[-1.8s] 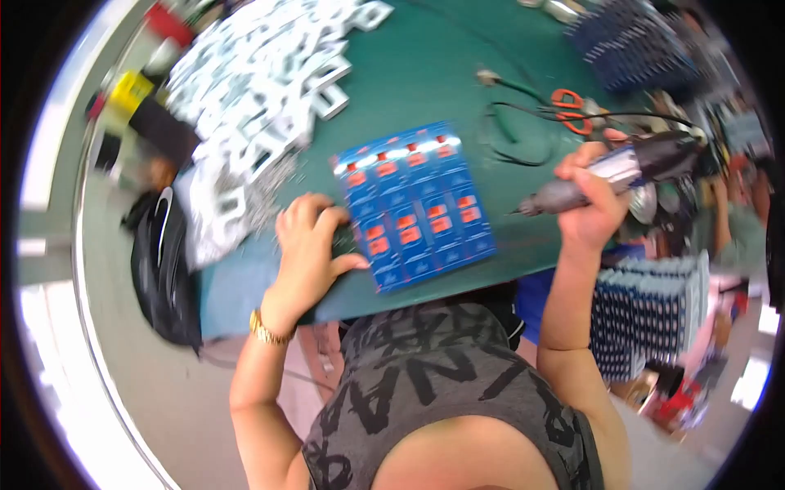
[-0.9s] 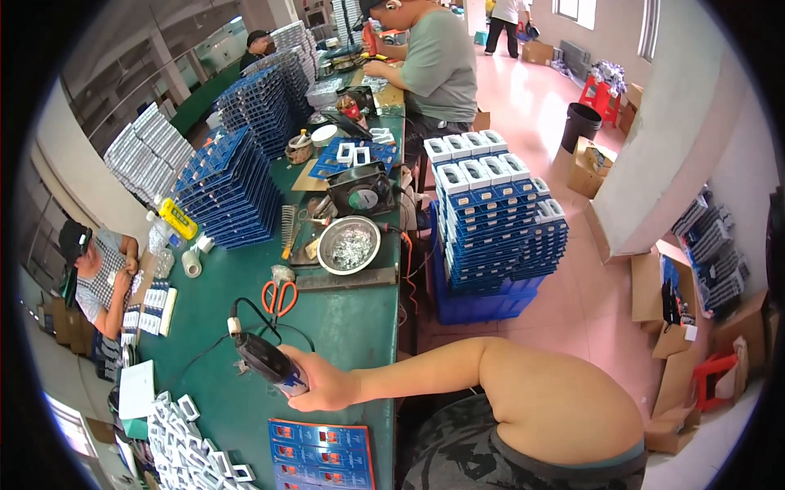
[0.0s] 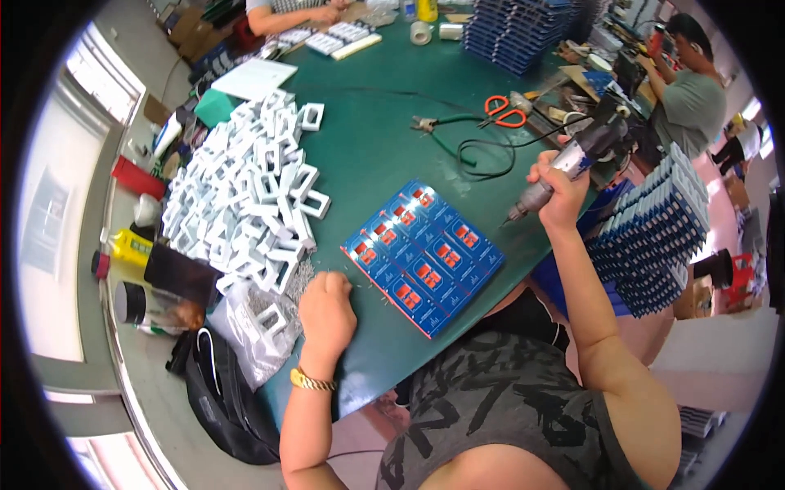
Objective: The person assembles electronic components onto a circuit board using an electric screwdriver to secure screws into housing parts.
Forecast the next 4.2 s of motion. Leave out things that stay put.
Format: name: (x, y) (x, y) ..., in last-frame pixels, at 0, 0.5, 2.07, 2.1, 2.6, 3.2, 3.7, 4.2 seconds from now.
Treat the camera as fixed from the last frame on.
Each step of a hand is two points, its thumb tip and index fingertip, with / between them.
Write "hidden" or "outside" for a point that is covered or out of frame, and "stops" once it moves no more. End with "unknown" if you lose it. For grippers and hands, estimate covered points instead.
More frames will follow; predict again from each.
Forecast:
black, blue and silver electric screwdriver: (572, 160) (548, 145) (480, 99) (480, 100) (466, 97) (443, 99) (452, 84) (454, 89)
left hand: (347, 286)/(344, 284) (361, 221)/(362, 213) (417, 192)/(416, 186) (417, 192)/(416, 186) (420, 190)/(417, 185) (321, 272)/(319, 268) (389, 205)/(392, 196) (409, 201)/(403, 197)
right hand: (545, 166)/(560, 139) (520, 161)/(528, 125) (448, 131)/(451, 78) (449, 132)/(452, 79) (439, 138)/(433, 78) (424, 150)/(414, 96) (431, 127)/(414, 76) (427, 134)/(415, 77)

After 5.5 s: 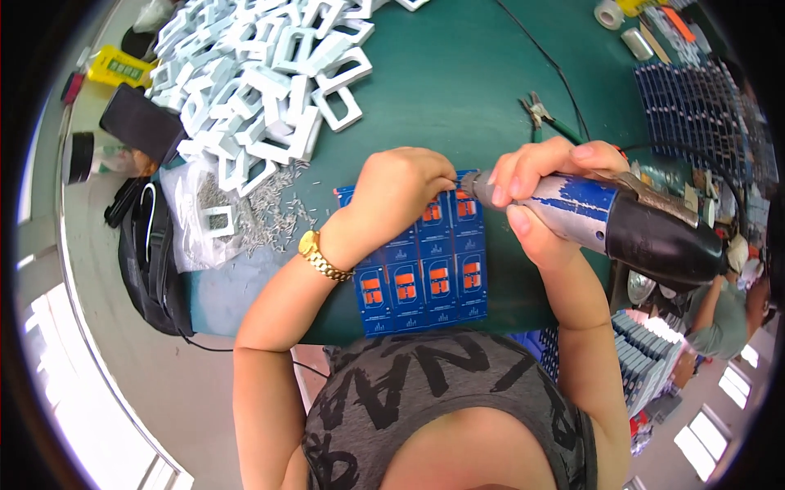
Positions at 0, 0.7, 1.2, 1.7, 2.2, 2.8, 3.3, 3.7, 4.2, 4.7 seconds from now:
black, blue and silver electric screwdriver: (597, 218) (577, 200) (581, 121) (604, 148) (589, 173) (534, 194) (489, 147) (560, 102) (558, 116) (637, 263)
left hand: (444, 182)/(447, 175) (324, 182)/(324, 181) (436, 174)/(436, 167) (439, 183)/(437, 177) (439, 185)/(437, 177) (313, 176)/(300, 172) (313, 174)/(306, 170) (320, 174)/(315, 170) (340, 178)/(337, 173) (471, 211)/(477, 208)
right hand: (507, 209)/(579, 150) (457, 202)/(504, 141) (501, 155)/(529, 67) (517, 173)/(556, 86) (485, 193)/(534, 110) (435, 206)/(454, 149) (425, 192)/(422, 122) (495, 134)/(526, 60) (481, 153)/(518, 85) (552, 238)/(612, 195)

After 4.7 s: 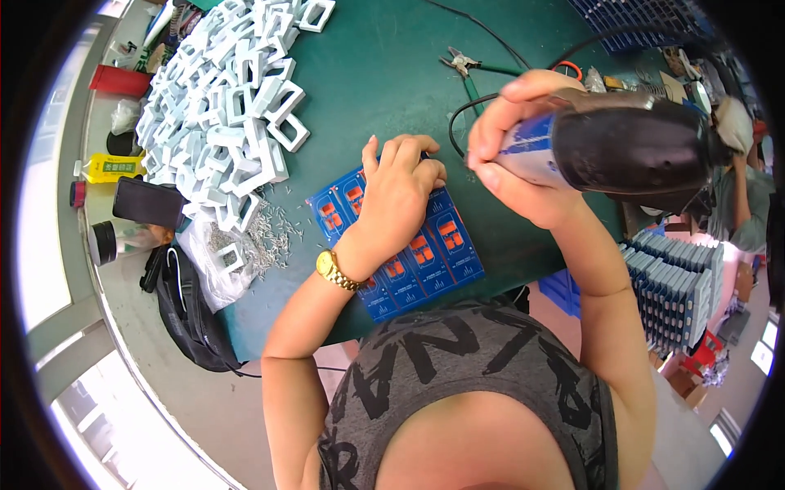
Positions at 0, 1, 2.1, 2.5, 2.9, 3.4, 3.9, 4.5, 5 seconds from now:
black, blue and silver electric screwdriver: (579, 149) (576, 164) (525, 152) (566, 170) (561, 174) (549, 190) (522, 194) (505, 189) (492, 173)
left hand: (432, 178)/(436, 173) (437, 186)/(434, 180) (308, 199)/(301, 198) (416, 189)/(413, 183) (422, 194)/(420, 185) (420, 198)/(417, 190) (420, 202)/(416, 194) (303, 187)/(295, 190) (296, 192)/(294, 185)
right hand: (476, 164)/(495, 90) (499, 180)/(544, 111) (453, 190)/(461, 106) (488, 190)/(536, 104) (481, 191)/(530, 110) (467, 205)/(519, 131) (441, 210)/(473, 141) (426, 210)/(446, 144) (428, 209)/(460, 126)

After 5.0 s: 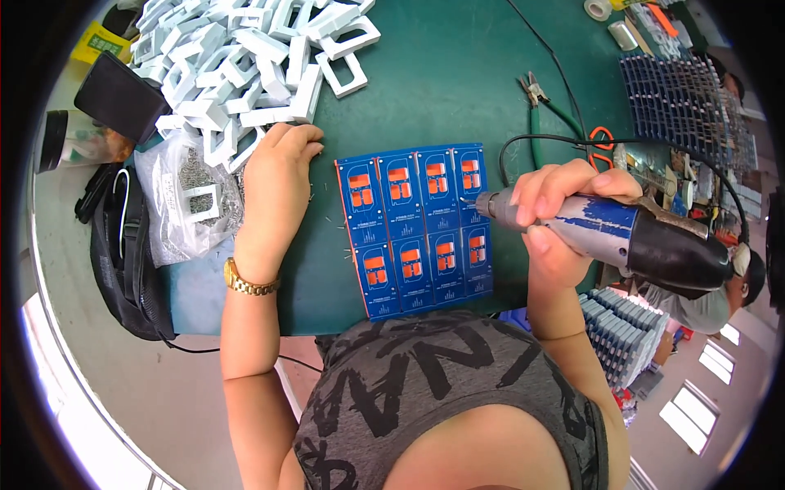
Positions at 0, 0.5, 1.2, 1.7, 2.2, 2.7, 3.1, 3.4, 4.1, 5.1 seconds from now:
black, blue and silver electric screwdriver: (610, 232) (602, 226) (619, 200) (627, 231) (609, 254) (602, 259) (582, 249) (596, 225) (605, 214) (597, 231)
left hand: (313, 145)/(313, 136) (341, 159)/(346, 151) (449, 197)/(449, 194) (449, 208)/(453, 197) (448, 204)/(450, 196) (400, 174)/(397, 162) (314, 154)/(311, 144) (316, 157)/(312, 149) (323, 148)/(320, 148) (420, 197)/(421, 190)
right hand: (520, 231)/(601, 181) (501, 218)/(586, 166) (575, 198)/(622, 145) (568, 230)/(629, 180) (533, 248)/(605, 206) (511, 249)/(589, 207) (480, 243)/(551, 193) (497, 235)/(571, 169) (552, 211)/(609, 156) (517, 219)/(589, 163)

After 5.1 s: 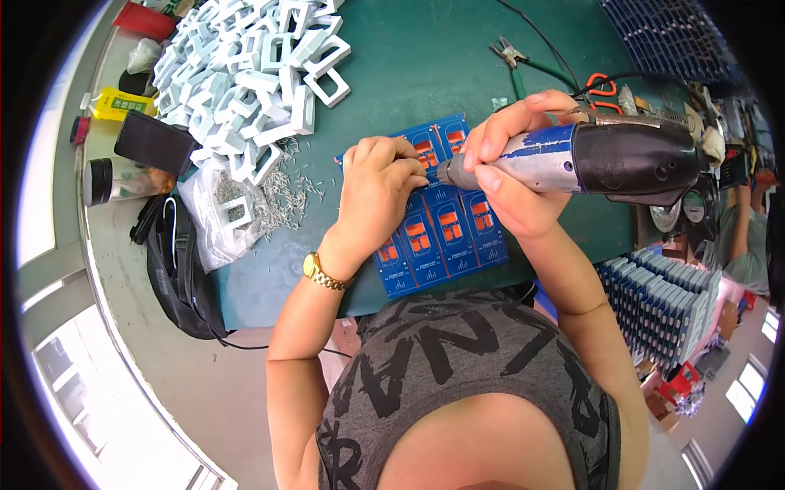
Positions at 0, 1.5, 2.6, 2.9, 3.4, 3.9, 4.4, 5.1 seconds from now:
black, blue and silver electric screwdriver: (568, 159) (502, 139) (608, 213) (599, 211) (593, 211) (587, 222) (580, 233) (511, 253)
left hand: (420, 178)/(418, 171) (329, 139)/(324, 132) (427, 206)/(424, 197) (430, 206)/(426, 202) (432, 210)/(429, 204) (424, 206)/(424, 201) (420, 208)/(421, 201) (320, 170)/(312, 169)
right hand: (478, 168)/(533, 91) (417, 156)/(431, 104) (568, 205)/(614, 138) (543, 205)/(594, 139) (523, 202)/(580, 137) unknown

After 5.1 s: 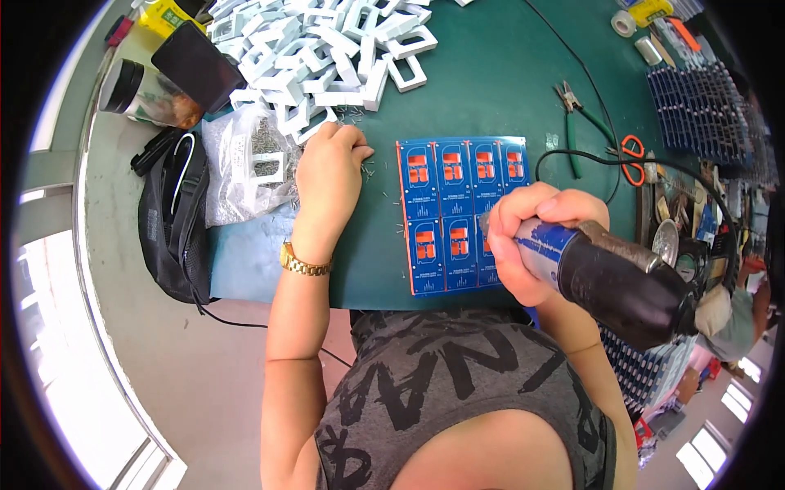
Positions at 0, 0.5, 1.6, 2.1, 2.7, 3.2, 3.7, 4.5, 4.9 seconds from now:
black, blue and silver electric screwdriver: (577, 267) (585, 256) (642, 243) (641, 260) (631, 268) (637, 275) stops
left hand: (367, 150)/(359, 148) (377, 155)/(373, 148) (369, 146)/(370, 141) (398, 119)/(392, 108) (396, 115)/(393, 106) (406, 119)/(410, 115) (487, 215)/(495, 207) stops
right hand: (491, 241)/(542, 205) (505, 249)/(554, 209) (590, 223)/(638, 186) (581, 235)/(643, 207) (573, 244)/(634, 217) (576, 244)/(641, 218) (575, 252)/(635, 221) (573, 254)/(632, 225) (578, 252)/(640, 222)

